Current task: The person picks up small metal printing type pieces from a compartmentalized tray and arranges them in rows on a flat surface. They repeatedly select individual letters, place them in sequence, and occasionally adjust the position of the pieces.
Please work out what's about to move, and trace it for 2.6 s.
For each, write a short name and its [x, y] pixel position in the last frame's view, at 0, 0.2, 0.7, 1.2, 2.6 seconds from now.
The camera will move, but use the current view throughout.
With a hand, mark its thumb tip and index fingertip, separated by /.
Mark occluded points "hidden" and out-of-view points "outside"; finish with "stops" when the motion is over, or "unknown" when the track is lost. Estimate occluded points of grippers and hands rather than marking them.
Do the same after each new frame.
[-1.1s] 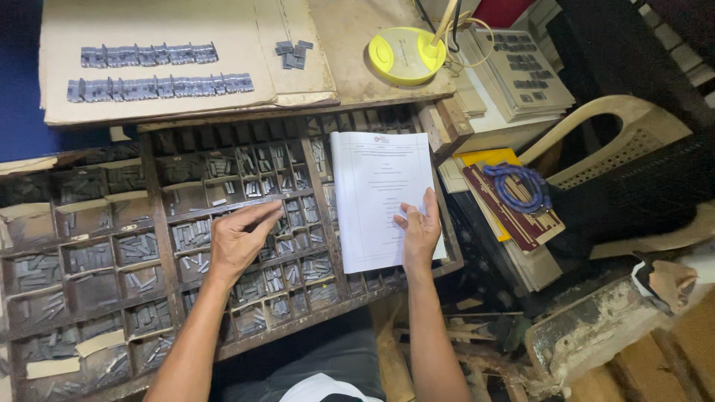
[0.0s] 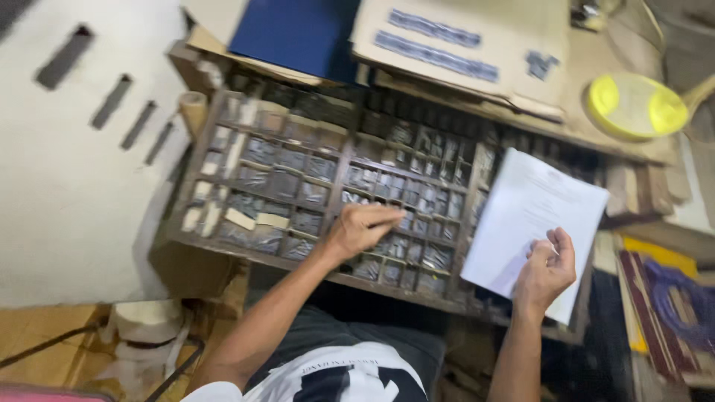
short row of metal type pieces: [391, 219] [359, 208] [308, 191] [325, 210] [313, 232]
left hand: [398, 220]/[407, 214] [365, 213]/[368, 193] [317, 194]/[314, 173] [332, 209]/[337, 205] [319, 234]/[323, 213]
right hand: [540, 244]/[555, 232] [422, 199]/[420, 190] [327, 139]/[330, 140] [373, 219]/[370, 212] [343, 255]/[335, 251]

